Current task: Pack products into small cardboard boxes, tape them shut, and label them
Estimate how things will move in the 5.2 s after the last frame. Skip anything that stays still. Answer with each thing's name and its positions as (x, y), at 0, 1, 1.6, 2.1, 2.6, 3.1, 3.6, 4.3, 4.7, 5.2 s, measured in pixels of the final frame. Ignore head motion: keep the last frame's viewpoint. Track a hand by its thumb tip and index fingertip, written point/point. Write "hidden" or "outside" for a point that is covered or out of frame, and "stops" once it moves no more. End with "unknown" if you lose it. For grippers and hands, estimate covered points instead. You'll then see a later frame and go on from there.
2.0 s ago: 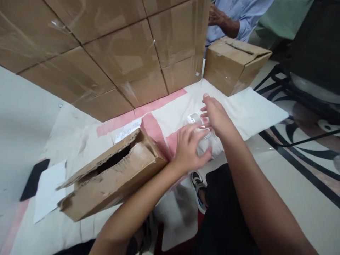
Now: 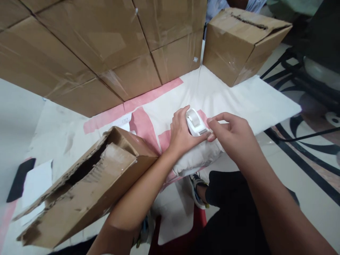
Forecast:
left hand: (212, 134)/(191, 106) (209, 137)/(194, 108) (210, 137)/(195, 109) (210, 137)/(195, 109) (209, 138)/(196, 110) (208, 138)/(197, 110) (209, 140)/(198, 109) stops
right hand: (206, 120)/(209, 127) (210, 143)/(212, 146) (208, 146)/(209, 148) (210, 145)/(211, 148) (210, 145)/(214, 157) (208, 146)/(210, 153) (208, 146)/(210, 153) (207, 144)/(207, 152) stops

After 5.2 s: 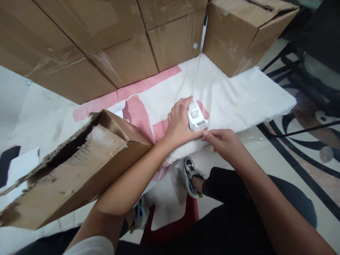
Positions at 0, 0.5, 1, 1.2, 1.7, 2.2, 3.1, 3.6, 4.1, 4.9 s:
white tape dispenser: (196, 116) (197, 116) (195, 115) (197, 116) (198, 117) (197, 117) (198, 119) (201, 120) (200, 123) (198, 121)
left hand: (205, 132)/(194, 97) (205, 127)/(194, 97) (203, 125)/(195, 98) (205, 127)/(198, 99) (205, 131)/(199, 99) (204, 130)/(200, 99) (200, 116)/(193, 99) (197, 112)/(195, 99) (196, 112)/(196, 101) (207, 145)/(201, 97)
right hand: (201, 132)/(201, 141) (203, 132)/(201, 141) (203, 133)/(201, 142) (203, 133)/(201, 142) (202, 134)/(201, 144) (204, 135)/(201, 144) (207, 129)/(209, 138) (211, 134)/(209, 144) (203, 139)/(205, 148) (203, 140)/(208, 151)

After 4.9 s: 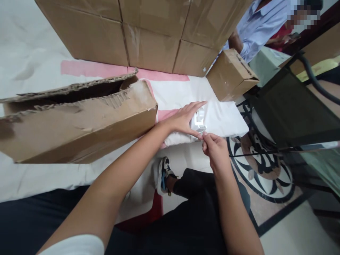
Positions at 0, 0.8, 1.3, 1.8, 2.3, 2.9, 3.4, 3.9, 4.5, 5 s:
left hand: (201, 138)/(207, 103) (195, 134)/(206, 105) (195, 135)/(206, 106) unknown
right hand: (203, 131)/(202, 142) (188, 145)/(189, 154) (189, 138)/(186, 147) (143, 141)/(136, 159) (65, 165)/(69, 175) unknown

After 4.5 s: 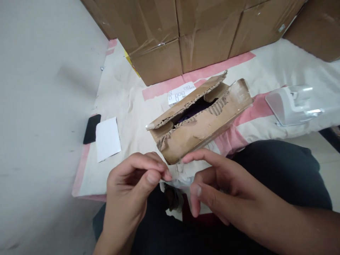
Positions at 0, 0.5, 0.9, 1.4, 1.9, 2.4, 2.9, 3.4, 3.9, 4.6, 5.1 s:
small cardboard box with torn flaps: (199, 117) (199, 117) (199, 117) (199, 117) (203, 117) (201, 134) (203, 137) (202, 143) stops
strip of clear tape: (182, 181) (165, 184) (170, 181) (178, 175) (214, 155) (215, 152) (213, 152) (212, 140) (194, 129) (191, 126) (191, 127)
left hand: (158, 168)/(162, 171) (141, 171)/(145, 172) (145, 170)/(142, 163) (151, 165)/(138, 143) (181, 147)/(177, 121) (197, 165)/(191, 142) (209, 176)/(201, 135) (216, 189)/(207, 153) (215, 186)/(206, 153) (208, 182)/(199, 155) (180, 149)/(174, 131)
right hand: (185, 184)/(179, 159) (179, 185)/(192, 205) (183, 189)/(200, 204) (188, 174)/(201, 187) (219, 160)/(221, 165) (219, 157)/(224, 167) (216, 156)/(225, 167) (213, 143)/(228, 153) (191, 128)/(207, 141) (196, 122)/(202, 131) (197, 123)/(203, 132)

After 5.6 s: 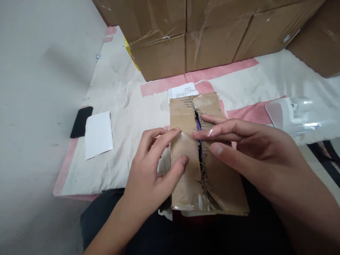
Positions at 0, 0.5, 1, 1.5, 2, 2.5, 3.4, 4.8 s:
small cardboard box with torn flaps: (205, 152) (205, 151) (207, 152) (204, 149) (202, 148) (209, 142) (208, 143) (134, 140)
strip of clear tape: (198, 133) (199, 134) (203, 134) (205, 132) (205, 134) (208, 135) (208, 144) hidden
left hand: (181, 154)/(180, 131) (180, 155)/(182, 133) (182, 158)/(187, 137) (180, 157)/(187, 137) (182, 157)/(188, 137) (190, 156)/(195, 136) (194, 160)/(197, 144) (148, 164)/(157, 135)
right hand: (206, 143)/(205, 139) (215, 142)/(206, 135) (228, 132)/(216, 133) (227, 124)/(236, 144) (225, 127)/(240, 146) (221, 130)/(243, 141) (225, 149)/(230, 136) (191, 103)/(188, 98)

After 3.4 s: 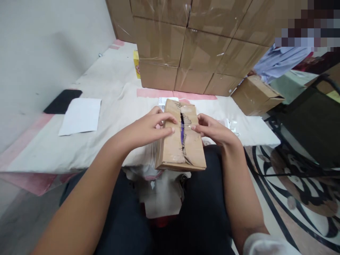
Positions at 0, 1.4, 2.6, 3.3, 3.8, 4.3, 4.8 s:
small cardboard box with torn flaps: (182, 136) (123, 124) (117, 119) stops
strip of clear tape: (182, 125) hidden (124, 121) stops
white paper label with blue markings: (164, 102) (169, 102) (185, 139) (191, 155) (189, 153) (187, 154) (183, 152)
left hand: (173, 129)/(176, 125) (142, 129)/(153, 112) (183, 152)/(178, 143) (189, 164)/(184, 158) (185, 160)/(183, 158) (185, 161)/(177, 157) (178, 157)/(177, 158)
right hand: (191, 127)/(195, 124) (175, 109)/(173, 106) (194, 151)/(188, 135) (198, 161)/(184, 147) (193, 163)/(185, 146) (191, 162)/(184, 145) (191, 160)/(184, 143)

